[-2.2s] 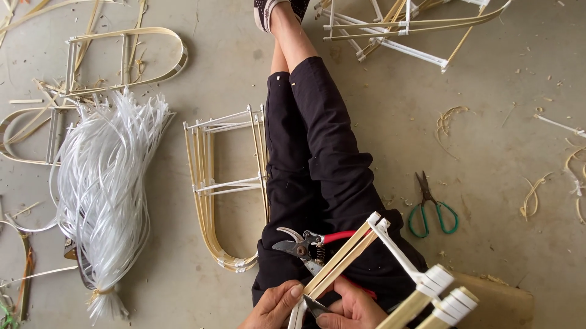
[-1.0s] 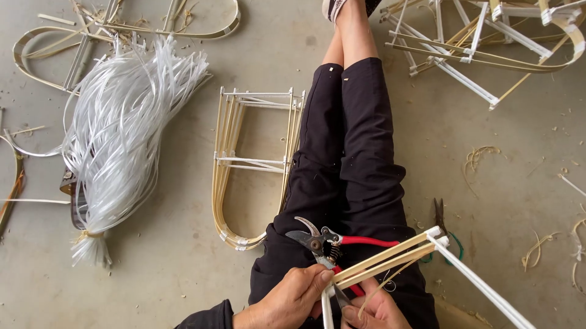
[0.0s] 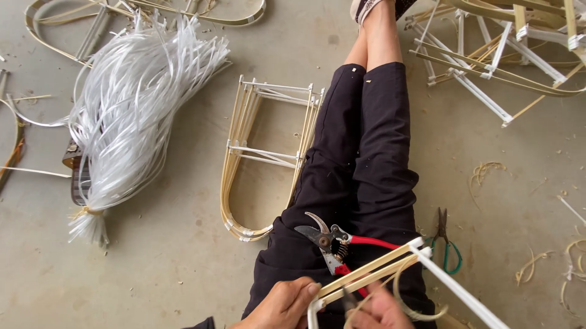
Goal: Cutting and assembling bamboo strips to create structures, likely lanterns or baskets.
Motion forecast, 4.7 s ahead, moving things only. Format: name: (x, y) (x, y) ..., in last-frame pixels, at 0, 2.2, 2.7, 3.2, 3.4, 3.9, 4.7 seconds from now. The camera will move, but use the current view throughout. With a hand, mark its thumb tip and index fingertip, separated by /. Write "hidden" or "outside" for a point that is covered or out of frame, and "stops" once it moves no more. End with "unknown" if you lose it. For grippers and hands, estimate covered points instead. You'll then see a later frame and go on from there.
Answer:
U-shaped bamboo frame with white crossbars: (389, 285) (369, 188) (330, 195) (338, 204) (341, 207) (410, 239) (396, 243)
dark-bladed knife: (350, 302) (426, 227) (478, 207) (524, 200) (508, 243) (460, 250) (477, 275)
right hand: (356, 313)/(359, 268) (419, 233)/(431, 200) (449, 210)/(491, 173) (506, 197)/(542, 177) (499, 241)/(532, 236) (454, 253)/(470, 230) (506, 265)/(465, 215)

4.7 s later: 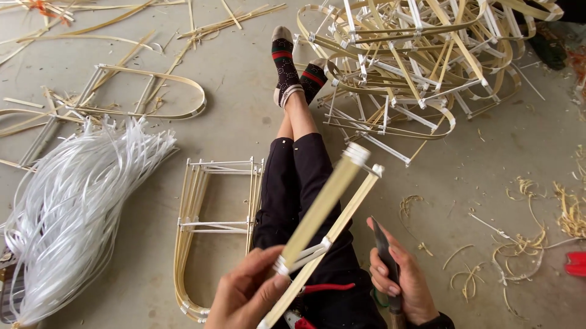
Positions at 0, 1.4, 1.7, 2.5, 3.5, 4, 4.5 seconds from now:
U-shaped bamboo frame with white crossbars: (316, 242) (321, 294) (349, 314) (344, 323) (348, 315) (355, 319) outside
dark-bladed knife: (386, 260) (337, 324) outside outside outside outside outside
left hand: (284, 277)/(287, 250) (293, 296)/(305, 308) (294, 309)/(304, 321) outside outside outside outside
right hand: (395, 244)/(371, 221) (328, 328)/(314, 300) outside/(303, 319) outside/(316, 311) outside/(330, 314) outside outside

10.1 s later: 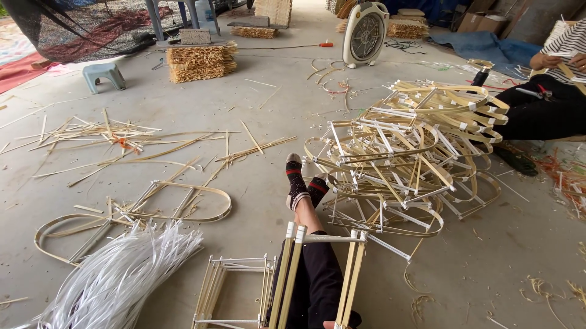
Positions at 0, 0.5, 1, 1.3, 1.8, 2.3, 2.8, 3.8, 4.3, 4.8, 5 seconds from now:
U-shaped bamboo frame with white crossbars: hidden hidden (335, 323) outside (374, 318) outside outside outside outside outside outside

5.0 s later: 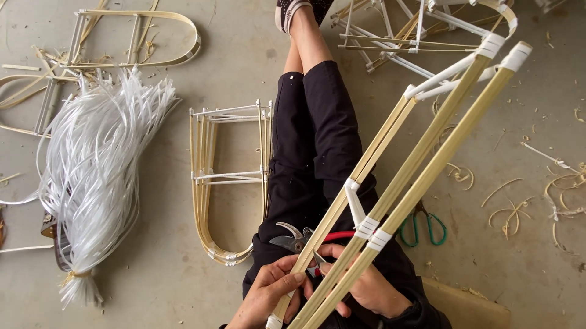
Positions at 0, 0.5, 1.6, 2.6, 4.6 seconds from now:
U-shaped bamboo frame with white crossbars: (380, 206) (357, 205) (405, 223) (291, 178) outside
U-shaped bamboo frame with white crossbars: (230, 178) (230, 178) (230, 178) (230, 178) (293, 150)
dark-bladed knife: (322, 265) (353, 274) (345, 254) hidden hidden
left hand: (301, 271)/(315, 261) (300, 274)/(309, 261) (301, 280)/(311, 250) (250, 237)/(241, 221) (221, 224)/(223, 204)
right hand: (325, 265)/(313, 258) (338, 248)/(323, 227) (337, 243)/(327, 222) (331, 235)/(327, 210) (340, 201)/(329, 183)

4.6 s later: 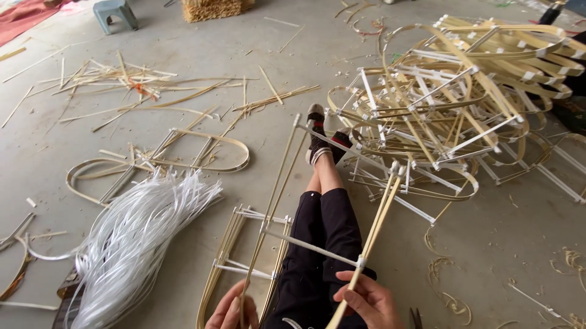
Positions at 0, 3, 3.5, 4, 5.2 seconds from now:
U-shaped bamboo frame with white crossbars: (316, 242) (368, 283) (380, 290) (322, 269) (316, 316)
right hand: (348, 291)/(339, 278) (341, 294)/(341, 284) (390, 265)/(372, 257) (383, 273)/(370, 255) (361, 287)/(350, 276)

